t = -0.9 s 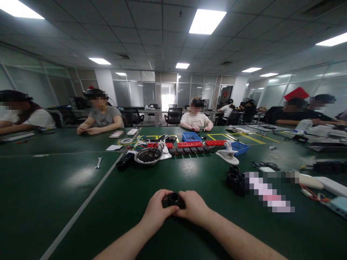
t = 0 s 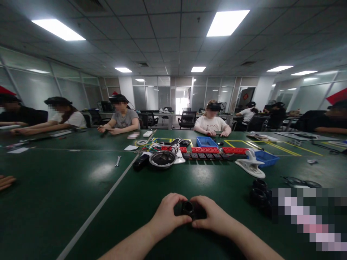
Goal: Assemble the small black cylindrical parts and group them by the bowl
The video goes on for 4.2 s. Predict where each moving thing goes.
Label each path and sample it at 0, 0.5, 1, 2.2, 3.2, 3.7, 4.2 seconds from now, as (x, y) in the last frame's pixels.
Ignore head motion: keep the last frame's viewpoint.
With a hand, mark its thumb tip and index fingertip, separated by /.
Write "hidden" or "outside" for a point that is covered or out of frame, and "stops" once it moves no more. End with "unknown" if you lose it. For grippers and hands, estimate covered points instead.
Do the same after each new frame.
left hand: (190, 222)/(187, 202) (189, 219)/(187, 203) (190, 223)/(190, 204) (193, 221)/(188, 199) (191, 224)/(189, 207) (183, 202)/(180, 186) (191, 219)/(188, 202)
right hand: (194, 229)/(190, 205) (189, 221)/(194, 213) (195, 225)/(193, 214) (195, 224)/(187, 206) (191, 224)/(194, 214) (206, 186)/(213, 205) (207, 192)/(208, 206)

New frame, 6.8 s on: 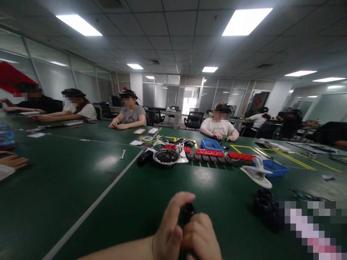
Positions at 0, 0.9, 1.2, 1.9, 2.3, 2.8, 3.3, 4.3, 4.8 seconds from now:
left hand: (180, 232)/(189, 203) (190, 216)/(190, 200) (188, 221)/(195, 202) (189, 220)/(193, 204) (189, 214)/(187, 203) (190, 219)/(189, 206) (190, 219)/(191, 199) (189, 219)/(188, 203) (190, 223)/(190, 205)

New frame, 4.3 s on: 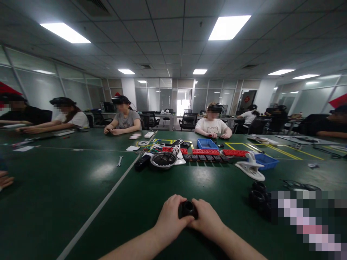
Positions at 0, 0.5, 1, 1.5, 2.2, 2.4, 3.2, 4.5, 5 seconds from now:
left hand: (190, 219)/(187, 204) (191, 223)/(189, 205) (191, 224)/(191, 205) (190, 223)/(191, 205) (190, 221)/(189, 205) (191, 224)/(192, 206) (191, 223)/(192, 205) (189, 217)/(189, 202) (189, 223)/(185, 195)
right hand: (187, 221)/(191, 211) (190, 224)/(193, 215) (192, 228)/(193, 214) (195, 227)/(194, 216) (190, 227)/(192, 214) (194, 231)/(188, 212) (199, 231)/(189, 212) (192, 228)/(187, 207) (192, 225)/(191, 202)

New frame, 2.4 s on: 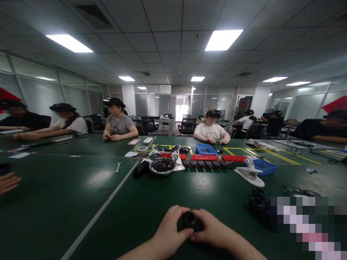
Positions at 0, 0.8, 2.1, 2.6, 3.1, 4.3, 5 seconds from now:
small black cylindrical ring: (189, 218) (190, 218) (188, 215) (188, 215) (192, 207) (195, 214) (172, 204)
small black cylindrical base: (189, 225) (189, 225) (187, 222) (187, 223) (182, 221) hidden (133, 185)
left hand: (190, 234)/(192, 215) (190, 233)/(192, 214) (188, 227)/(188, 210) (188, 232)/(184, 203) (190, 232)/(185, 220) (146, 188)/(135, 175) (176, 210)/(176, 202)
right hand: (193, 242)/(188, 221) (199, 242)/(188, 221) (192, 239)/(187, 216) (191, 236)/(190, 210) (187, 210)/(188, 203) (191, 216)/(191, 197) (201, 199)/(199, 193)

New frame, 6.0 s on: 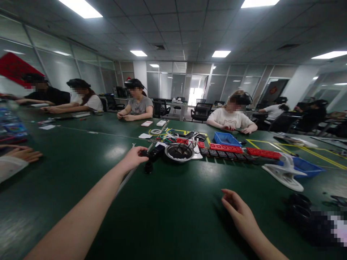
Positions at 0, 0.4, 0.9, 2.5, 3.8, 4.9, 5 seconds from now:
small black cylindrical ring: (144, 153) (147, 157) (149, 163) (150, 166) stops
black cylindrical assembly: hidden hidden (306, 206) (287, 202) hidden (234, 231) (234, 231)
left hand: (150, 156)/(149, 149) (150, 161)/(151, 153) (150, 169)/(151, 159) (229, 217)/(218, 192) outside/(257, 237) (252, 259)/(249, 232) (252, 259)/(245, 232)
right hand: (223, 198)/(221, 191) (223, 201)/(220, 194) (221, 202)/(217, 199) (257, 183)/(264, 181) (286, 238)/(259, 224) outside/(243, 241) outside/(244, 242)

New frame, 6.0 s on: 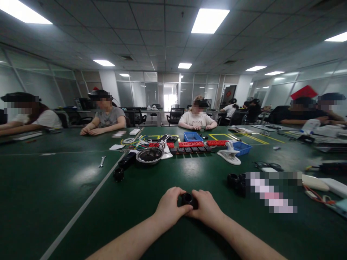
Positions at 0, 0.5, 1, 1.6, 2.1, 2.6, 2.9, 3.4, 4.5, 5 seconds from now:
left hand: (190, 208)/(187, 196) (191, 214)/(192, 201) (190, 213)/(190, 200) (188, 208)/(184, 197) (185, 203)/(180, 180) (190, 212)/(187, 189) (189, 211)/(188, 194) (186, 204)/(180, 194) (187, 210)/(189, 195) (187, 211)/(185, 197)
right hand: (187, 213)/(193, 204) (194, 221)/(193, 207) (192, 223)/(188, 205) (185, 212)/(191, 203) (193, 214)/(188, 190) (198, 219)/(186, 198) (192, 216)/(186, 201) (184, 204)/(187, 199) (189, 215)/(183, 201) (184, 217)/(184, 200)

